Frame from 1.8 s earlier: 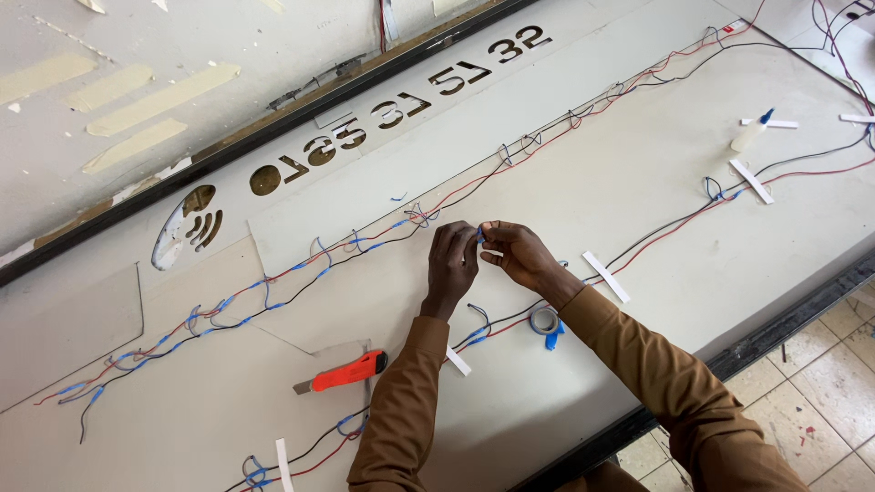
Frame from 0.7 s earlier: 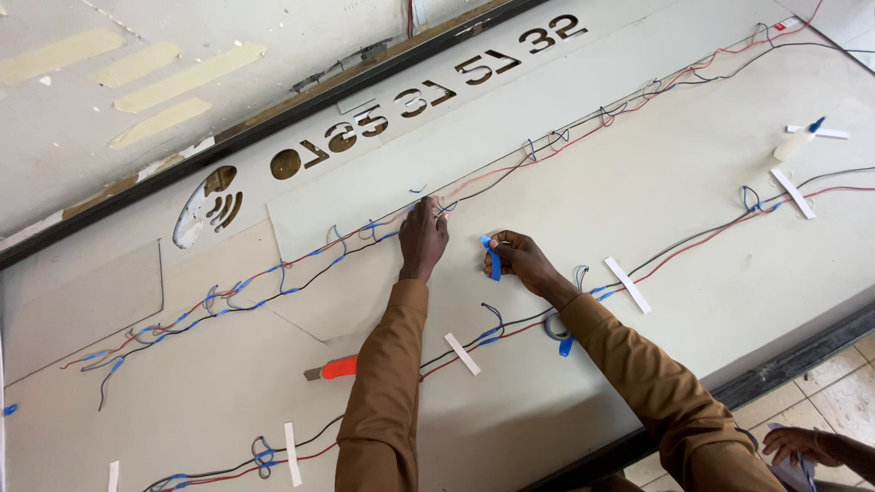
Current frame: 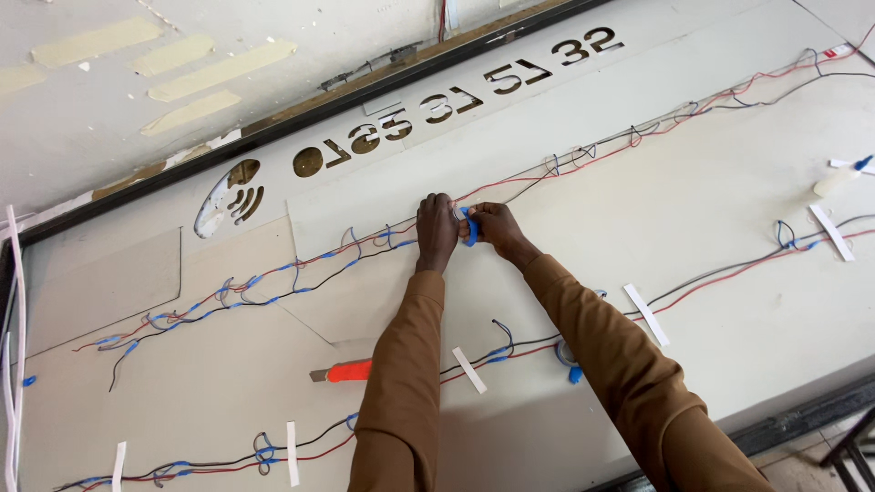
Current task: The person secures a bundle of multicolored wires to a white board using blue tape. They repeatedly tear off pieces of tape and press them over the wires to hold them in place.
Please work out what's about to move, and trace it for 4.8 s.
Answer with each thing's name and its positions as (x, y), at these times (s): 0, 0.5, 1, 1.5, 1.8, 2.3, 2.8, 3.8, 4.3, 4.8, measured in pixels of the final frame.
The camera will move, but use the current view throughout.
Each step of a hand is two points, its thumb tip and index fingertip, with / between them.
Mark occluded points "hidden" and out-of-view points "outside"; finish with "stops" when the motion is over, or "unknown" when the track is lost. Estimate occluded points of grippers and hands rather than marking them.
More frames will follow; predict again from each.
short strip of blue tape: (470, 227) (462, 213) (461, 218) (471, 224) (473, 215) (454, 207) (452, 198) (461, 216) (455, 219) (461, 208)
left hand: (455, 199)/(455, 202) (453, 198)/(458, 179) (456, 196)/(463, 181) (453, 209)/(467, 201) (465, 213)/(469, 216) (466, 209)/(465, 210) (468, 216)/(464, 208) (469, 213)/(476, 212) (457, 205)/(471, 203) (467, 219)/(464, 220)
right hand: (453, 204)/(454, 212) (449, 190)/(448, 192) (444, 195)/(443, 197) (454, 211)/(454, 218) (453, 196)/(451, 203) (443, 181)/(456, 208) (441, 210)/(442, 209) (457, 213)/(450, 201) (447, 211)/(442, 211) (457, 210)/(459, 214)

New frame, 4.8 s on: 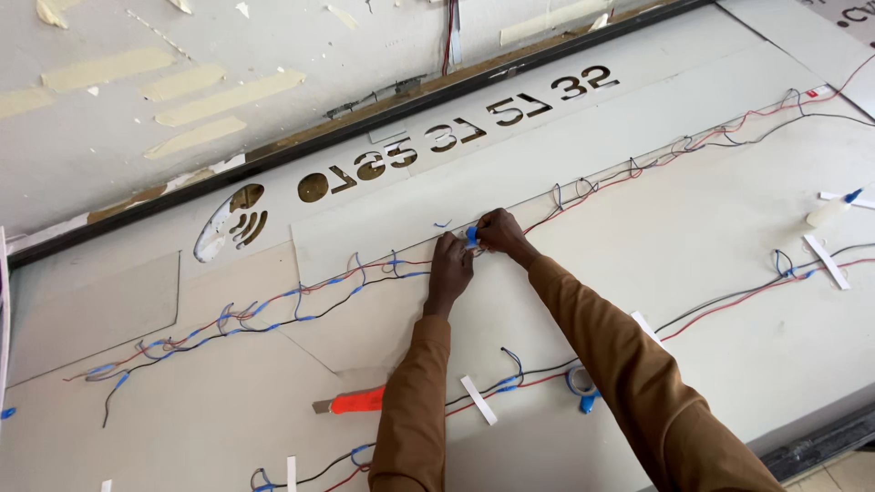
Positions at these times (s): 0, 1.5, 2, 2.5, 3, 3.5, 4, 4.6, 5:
short strip of blue tape: (472, 236) (469, 234) (477, 244) (471, 239) (474, 232) (479, 256) stops
right hand: (468, 238)/(469, 243) (469, 232)/(461, 235) (467, 249)/(461, 209) (466, 239)/(466, 241) (465, 228)/(473, 246) (480, 260)/(471, 236) (472, 245)/(461, 247) (468, 235)/(469, 232) (481, 251)/(470, 225)

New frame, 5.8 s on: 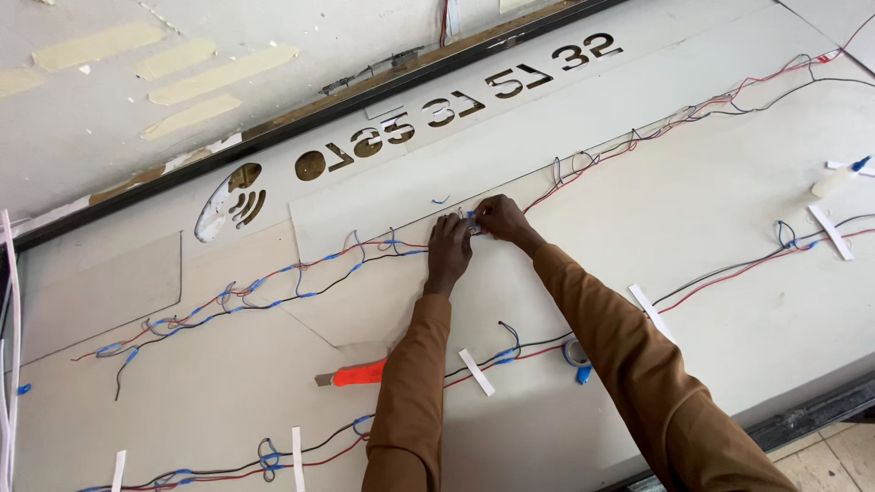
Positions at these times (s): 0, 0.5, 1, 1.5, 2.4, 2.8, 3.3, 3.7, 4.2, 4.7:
left hand: (477, 224)/(482, 219) (479, 230)/(484, 226) (484, 216)/(480, 226) (469, 229)/(462, 196) (469, 212)/(470, 214) (467, 211)/(478, 212) (462, 235)/(476, 223) (468, 233)/(477, 227) (474, 224)/(478, 234) (475, 221)/(474, 217)
right hand: (463, 220)/(460, 223) (471, 232)/(459, 213) (471, 226)/(463, 209) (461, 228)/(452, 219) (459, 229)/(453, 228) (461, 233)/(452, 219) (462, 236)/(456, 243) (466, 234)/(463, 246) (459, 236)/(457, 236) (458, 228)/(454, 237)

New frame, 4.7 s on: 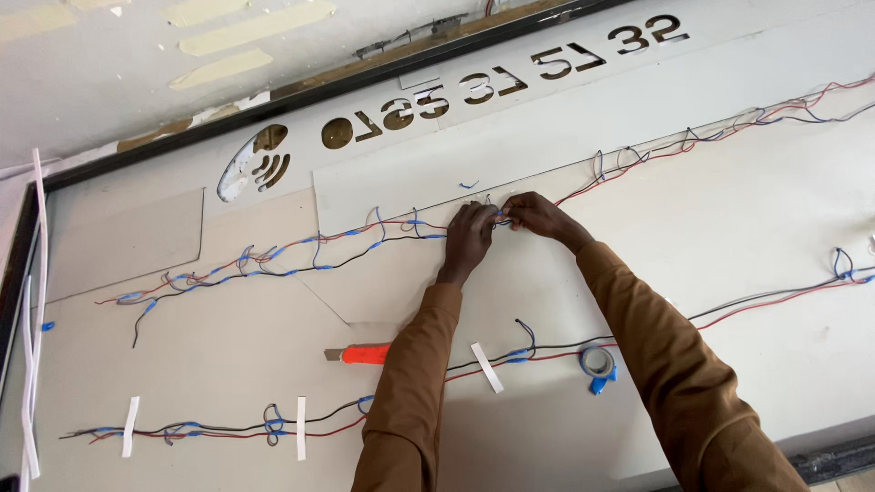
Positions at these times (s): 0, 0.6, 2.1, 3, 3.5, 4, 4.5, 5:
roll of blue tape: (596, 361) (596, 361) (577, 305) (529, 305) (508, 328) (499, 336) (548, 332) (723, 252)
left hand: (510, 209)/(509, 205) (497, 226)/(497, 215) (543, 317)/(548, 312) (482, 294)/(483, 291) (436, 303)/(445, 303) (441, 300)/(439, 296) (470, 282)/(467, 259) (553, 229)/(536, 207)
right hand: (490, 214)/(485, 223) (499, 223)/(489, 221) (562, 297)/(552, 286) (527, 293)/(516, 277) (491, 321)/(476, 311) (493, 340)/(474, 327) (550, 319)/(527, 286) (662, 254)/(691, 246)

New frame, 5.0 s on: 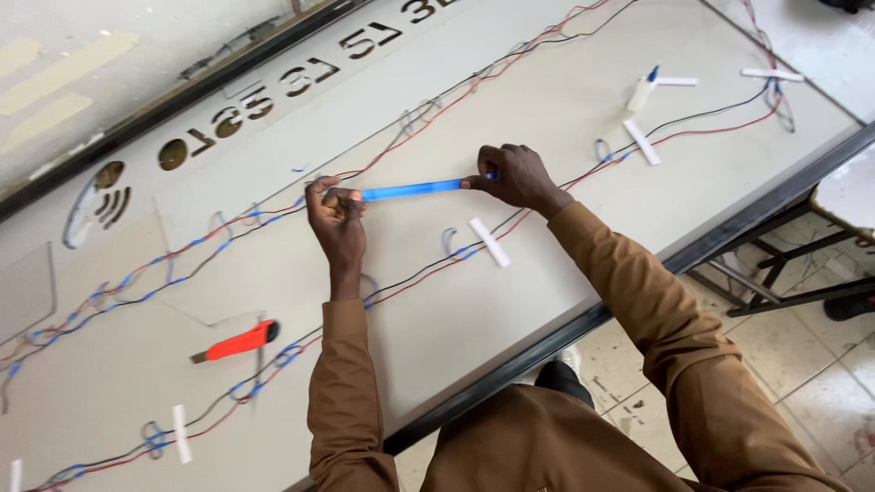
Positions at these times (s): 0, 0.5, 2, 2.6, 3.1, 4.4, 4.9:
roll of blue tape: (489, 174) (583, 114) (648, 38) (621, 61) (622, 59) (630, 54) (635, 46)
left hand: (359, 192)/(336, 176) (407, 147)/(383, 135) (466, 123)/(466, 116) (524, 125)/(517, 111) (623, 87)/(586, 79) (613, 96)/(587, 73) (680, 66)/(634, 41)
right hand: (458, 190)/(483, 178) (569, 123)/(575, 119) (641, 42)/(641, 43) (621, 63)/(622, 63) (621, 58)/(624, 59) (626, 35)/(632, 57) (627, 42)/(623, 46)

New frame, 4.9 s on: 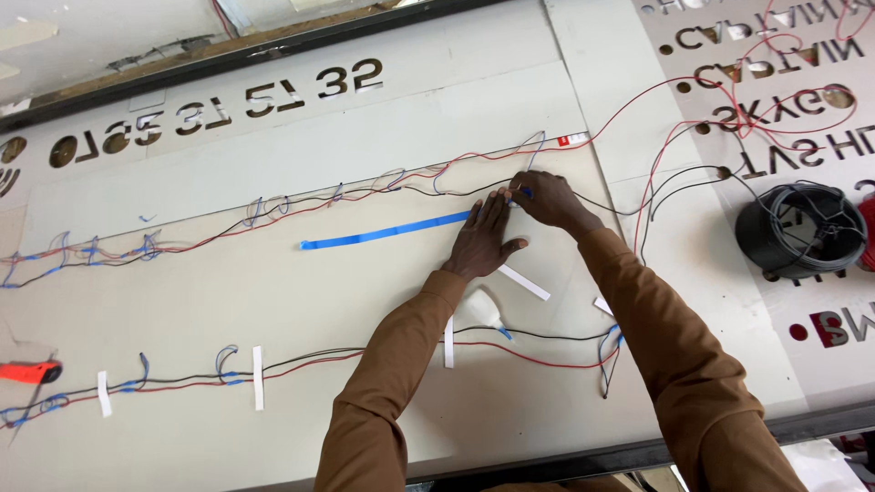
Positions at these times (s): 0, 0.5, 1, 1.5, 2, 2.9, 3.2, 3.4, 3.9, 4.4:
orange utility knife: (25, 372) (25, 372) (25, 372) (75, 331) (154, 326) (374, 263) (385, 279) (389, 287) (429, 248) (434, 243)
left hand: (541, 244)/(517, 191) (436, 252)/(403, 216) (321, 265)/(290, 244) (79, 321)/(46, 334) (134, 334)/(108, 309) (361, 267)/(342, 241) (357, 263)/(344, 240) (360, 269)/(350, 246) (408, 269)/(400, 240) (416, 257)/(403, 232)
right hand: (499, 194)/(502, 192) (493, 201)/(494, 183) (384, 298)/(383, 288) (220, 368)/(224, 353) (151, 323)/(171, 309) (367, 281)/(361, 237) (380, 304)/(372, 261) (384, 313)/(382, 274) (428, 271)/(427, 235) (433, 269)/(430, 235)

